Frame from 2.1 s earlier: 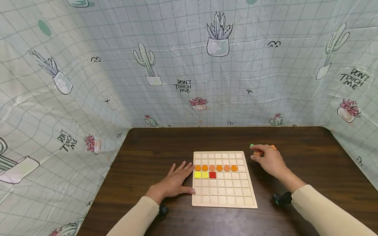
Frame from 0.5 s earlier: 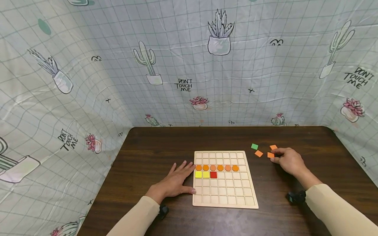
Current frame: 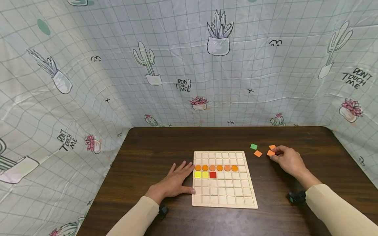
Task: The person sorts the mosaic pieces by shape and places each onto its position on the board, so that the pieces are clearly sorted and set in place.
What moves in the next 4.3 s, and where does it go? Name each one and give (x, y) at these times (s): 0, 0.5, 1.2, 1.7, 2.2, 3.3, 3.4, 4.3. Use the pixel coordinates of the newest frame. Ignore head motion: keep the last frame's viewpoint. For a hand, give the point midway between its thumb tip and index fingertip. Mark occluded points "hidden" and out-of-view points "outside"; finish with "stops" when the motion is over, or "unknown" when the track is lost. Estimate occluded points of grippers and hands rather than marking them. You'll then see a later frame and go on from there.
orange square tile: (271, 153) (269, 153) (258, 157) (249, 159) (238, 162) (224, 170) (223, 170) (220, 174)
right hand: (271, 153) (270, 152) (259, 156) (249, 159) (239, 162) (226, 170) (225, 171) (223, 174)

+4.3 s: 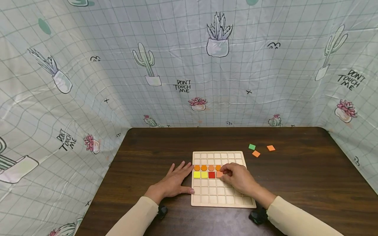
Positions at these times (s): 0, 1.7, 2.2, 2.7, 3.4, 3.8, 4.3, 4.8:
right hand: (221, 174) (224, 170) (238, 160) (258, 151) (271, 147) (271, 149) (273, 152) (276, 150)

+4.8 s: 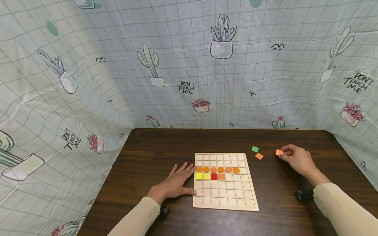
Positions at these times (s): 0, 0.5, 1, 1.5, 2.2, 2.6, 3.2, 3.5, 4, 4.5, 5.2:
orange square tile: (279, 152) (278, 154) (276, 156) (273, 158) (262, 161) (253, 163) (242, 167) (237, 170) (231, 175) (229, 177) (229, 177)
right hand: (280, 152) (279, 153) (276, 155) (273, 157) (263, 161) (254, 163) (244, 167) (239, 169) (233, 174) (231, 176) (230, 177)

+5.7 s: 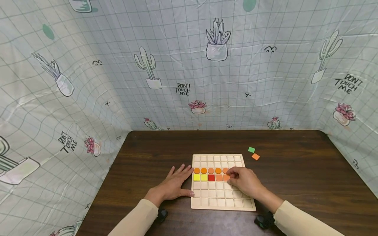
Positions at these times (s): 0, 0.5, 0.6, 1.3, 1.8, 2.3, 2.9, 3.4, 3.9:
right hand: (228, 177) (229, 175) (229, 174) (250, 157) (255, 156) stops

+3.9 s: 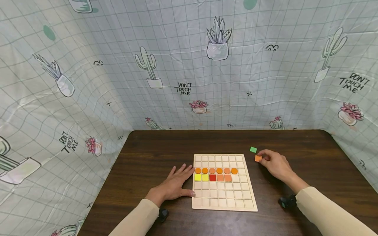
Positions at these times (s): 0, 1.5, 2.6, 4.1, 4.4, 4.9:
orange square tile: (258, 159) (251, 162) (237, 177) stops
right hand: (258, 157) (252, 161) (238, 175) (239, 174) (243, 169) (251, 159)

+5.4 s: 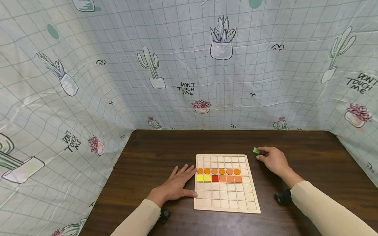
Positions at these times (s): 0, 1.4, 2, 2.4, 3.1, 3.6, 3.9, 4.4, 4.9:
green square tile: (256, 151) (258, 149) (259, 150) (258, 153) (255, 159) (253, 163) (250, 165) (247, 174) (246, 179)
right hand: (257, 152) (258, 149) (259, 149) (259, 151) (255, 158) (254, 162) (252, 165) (248, 174) (247, 178)

